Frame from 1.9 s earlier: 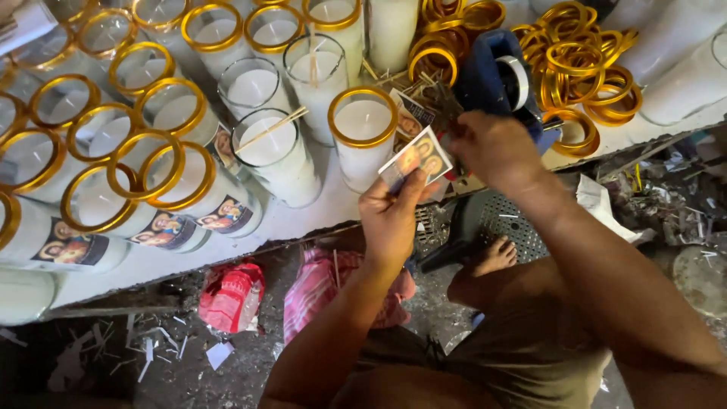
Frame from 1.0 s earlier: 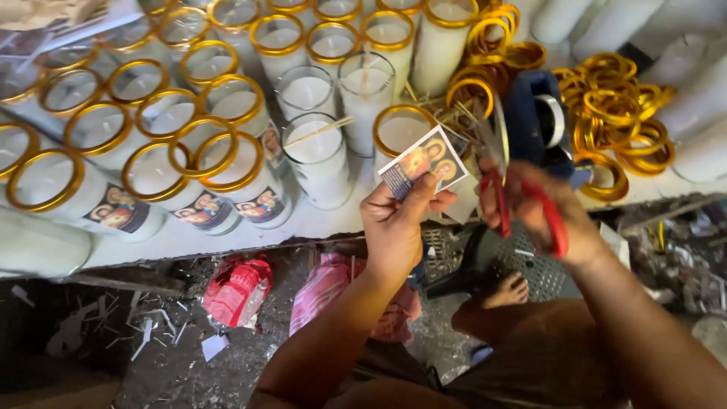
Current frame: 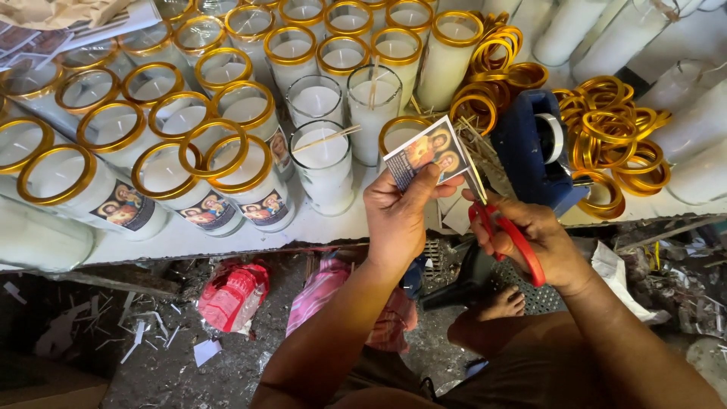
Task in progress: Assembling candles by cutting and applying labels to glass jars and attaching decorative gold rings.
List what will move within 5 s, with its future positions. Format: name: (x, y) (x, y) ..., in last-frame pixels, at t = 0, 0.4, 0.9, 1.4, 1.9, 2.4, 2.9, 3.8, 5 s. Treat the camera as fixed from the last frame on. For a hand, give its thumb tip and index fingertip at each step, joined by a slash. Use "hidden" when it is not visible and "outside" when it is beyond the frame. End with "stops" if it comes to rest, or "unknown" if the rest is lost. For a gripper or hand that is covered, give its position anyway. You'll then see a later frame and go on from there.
red-handled scissors: (488, 214) (489, 211) (496, 208) (515, 199) (524, 195) (486, 221) (491, 220) (494, 213) (503, 162)
religious picture label: (426, 156) (428, 156) (449, 166) (460, 182) (469, 191) (426, 162) (431, 163) (450, 178) (430, 184)
left hand: (438, 165)/(437, 157) (441, 167)/(440, 158) (461, 176)/(458, 170) (475, 188)/(473, 182) (475, 218)/(475, 218) (434, 175)/(432, 167) (440, 174)/(436, 162) (457, 190)/(454, 179) (428, 201)/(445, 209)
right hand: (497, 247)/(468, 200) (482, 237)/(471, 197) (487, 233)/(481, 199) (502, 209)/(497, 184) (489, 204)/(502, 177) (469, 243)/(463, 224) (468, 237)/(469, 230) (472, 232)/(475, 221) (497, 197)/(498, 152)

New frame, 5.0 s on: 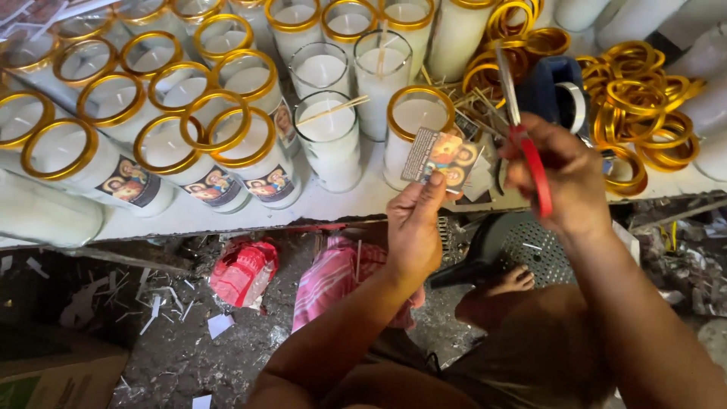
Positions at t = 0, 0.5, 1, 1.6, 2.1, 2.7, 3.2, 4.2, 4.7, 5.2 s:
red-handled scissors: (519, 136) (498, 189) (486, 191) (481, 192) (478, 188) (477, 189) (492, 181) (498, 191) stops
religious picture label: (440, 160) (467, 197) (435, 146) (441, 143) (436, 141) (435, 144) (436, 150) (464, 201) (500, 174) (504, 187)
white glass candle with gold rim: (413, 131) (413, 131) (413, 131) (413, 131) (413, 131) (413, 131) (413, 131) (413, 131) (417, 179) (359, 263)
left hand: (437, 178)/(455, 187) (482, 220)/(480, 187) (448, 131)/(434, 154) (454, 126)/(448, 135) (452, 123)/(448, 127) (449, 125)/(444, 133) (447, 131)/(443, 147) (438, 211)/(424, 196) (442, 185)/(401, 147) (357, 303)/(345, 246)
right hand: (512, 174)/(514, 126) (488, 214)/(486, 155) (477, 222)/(464, 193) (467, 217)/(459, 199) (459, 208)/(454, 189) (456, 207)/(452, 195) (459, 195)/(457, 189) (482, 195)/(472, 189) (521, 170)/(531, 178) (550, 199)/(545, 191)

